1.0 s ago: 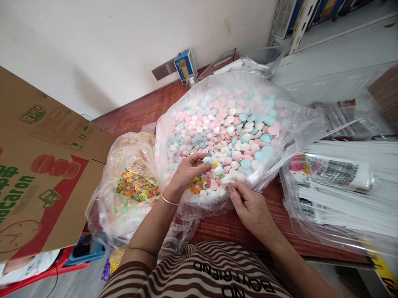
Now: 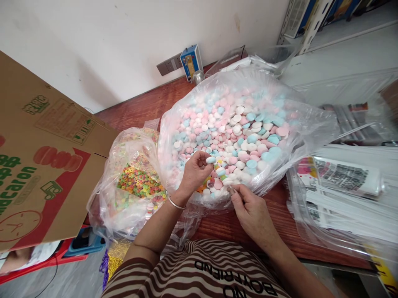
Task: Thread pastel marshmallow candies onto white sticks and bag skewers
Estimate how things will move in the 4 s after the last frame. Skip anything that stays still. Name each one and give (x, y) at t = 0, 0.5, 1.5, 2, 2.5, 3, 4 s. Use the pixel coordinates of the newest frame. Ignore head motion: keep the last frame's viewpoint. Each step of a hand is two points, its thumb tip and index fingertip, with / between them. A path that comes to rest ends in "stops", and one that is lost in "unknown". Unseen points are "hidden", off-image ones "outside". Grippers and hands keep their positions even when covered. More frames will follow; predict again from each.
blue and white marshmallow skewer: (225, 180) (225, 178) (208, 195) (155, 221) (136, 226) stops
left hand: (214, 166)/(211, 160) (216, 170)/(215, 163) (200, 176)/(203, 180) (156, 203)/(160, 195) (141, 205)/(138, 200) (180, 198)/(181, 193) (222, 200)/(221, 196)
right hand: (231, 191)/(228, 196) (232, 190)/(228, 196) (220, 206)/(216, 209) (185, 234)/(185, 227) (393, 204)/(382, 187) (341, 194)/(332, 192) (233, 204)/(222, 196)

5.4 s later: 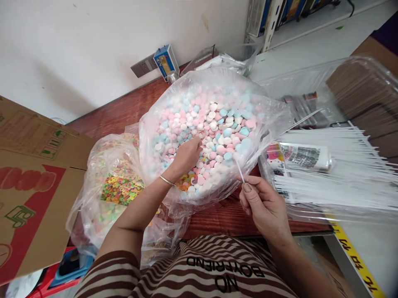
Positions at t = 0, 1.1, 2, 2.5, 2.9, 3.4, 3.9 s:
white stick for pink and white marshmallow skewer: (240, 172) (237, 170) (236, 172) (236, 172) (235, 172) (234, 172) (213, 185)
left hand: (200, 149)/(202, 148) (202, 123)/(203, 121) (202, 148)/(204, 147) (196, 139)/(203, 137) (201, 146)/(205, 149) (200, 151)/(206, 148) (203, 171)/(200, 160)
right hand: (244, 185)/(239, 182) (243, 186)/(236, 181) (241, 186)/(234, 181) (240, 187)/(233, 183) (238, 186)/(232, 183) (238, 186)/(231, 183) (217, 191)/(207, 176)

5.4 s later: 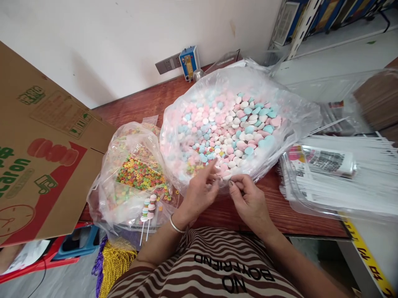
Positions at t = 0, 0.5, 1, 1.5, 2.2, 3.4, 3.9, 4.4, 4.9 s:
white stick for pink and white marshmallow skewer: (229, 182) (231, 176) (223, 179) (218, 182) (221, 181) (229, 180) (245, 172) stops
left hand: (217, 180)/(219, 161) (189, 167)/(190, 164) (200, 166)/(200, 167) (209, 171)/(203, 170) (205, 169)/(207, 170) (215, 174)/(217, 172) (215, 167)/(214, 166) (218, 160)/(221, 161) (218, 164)/(223, 163)
right hand: (231, 183)/(230, 183) (232, 181)/(232, 181) (226, 185)/(225, 185) (221, 187)/(221, 190) (225, 186)/(225, 190) (232, 187)/(231, 197) (245, 182)/(244, 190) stops

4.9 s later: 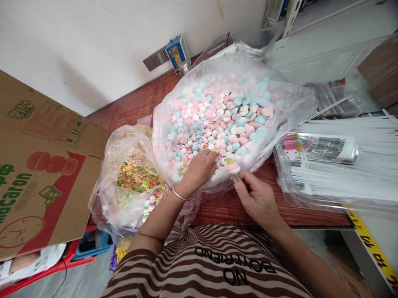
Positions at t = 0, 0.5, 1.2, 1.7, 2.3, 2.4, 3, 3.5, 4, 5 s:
white stick for pink and white marshmallow skewer: (234, 168) (226, 164) (226, 172) (223, 174) (221, 173) (222, 173) (226, 167) (225, 166) (222, 168) (213, 173)
pale pink marshmallow: hidden hidden (210, 155) (211, 159) (216, 165) (217, 166) hidden hidden hidden hidden
left hand: (211, 162)/(216, 160) (213, 167)/(220, 160) (212, 159)/(208, 151) (214, 164)/(212, 158) (212, 171)/(217, 163) (213, 172)/(219, 164) (194, 151)/(198, 150) (193, 163)/(197, 165) (192, 165)/(192, 165) (201, 163)/(201, 161)
right hand: (234, 179)/(236, 188) (228, 169)/(228, 176) (230, 182)/(229, 190) (228, 184)/(229, 196) (225, 181)/(227, 193) (223, 180)/(227, 192) (230, 176)/(231, 185) (229, 177)/(232, 187) (226, 179)/(228, 188) (219, 185)/(221, 195)

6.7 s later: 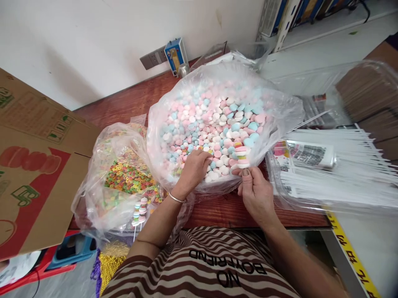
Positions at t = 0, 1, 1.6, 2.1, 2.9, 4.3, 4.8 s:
white stick for pink and white marshmallow skewer: (243, 159) (245, 160) (245, 159) (244, 160) (224, 173) (211, 173) (209, 176)
left hand: (210, 160)/(213, 159) (218, 164)/(220, 164) (223, 160)/(223, 158) (224, 163)/(223, 158) (213, 159)/(206, 149) (204, 151)/(202, 154) (203, 158)/(206, 161)
right hand: (244, 170)/(236, 174) (246, 172)/(237, 174) (246, 170)/(235, 173) (245, 171)/(236, 174) (232, 185)/(229, 193) (219, 187)/(215, 192) (215, 190)/(210, 183)

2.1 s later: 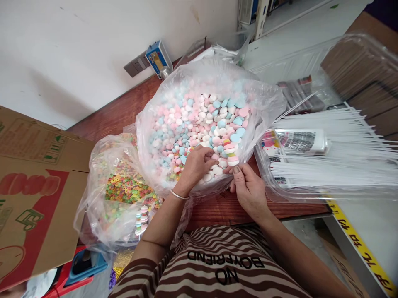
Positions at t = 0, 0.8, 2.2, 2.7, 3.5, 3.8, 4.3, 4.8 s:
white stick for pink and white marshmallow skewer: (232, 156) (214, 173) (198, 176) (197, 179) (191, 183) (185, 186) (128, 238) (129, 233)
pink marshmallow: hidden (195, 156) (189, 163) hidden hidden hidden hidden hidden
left hand: (215, 162)/(214, 157) (200, 161)/(194, 151) (188, 155)/(188, 157) (188, 162)/(193, 164) (185, 173)/(191, 176) (178, 181)/(185, 178) (124, 212)/(126, 203) (135, 196)/(131, 191)
right hand: (234, 168)/(227, 172) (222, 184)/(221, 192) (209, 189)/(208, 193) (206, 192)/(201, 185) (204, 200)/(197, 190) (197, 202)/(194, 198) (197, 220)/(197, 211) unknown

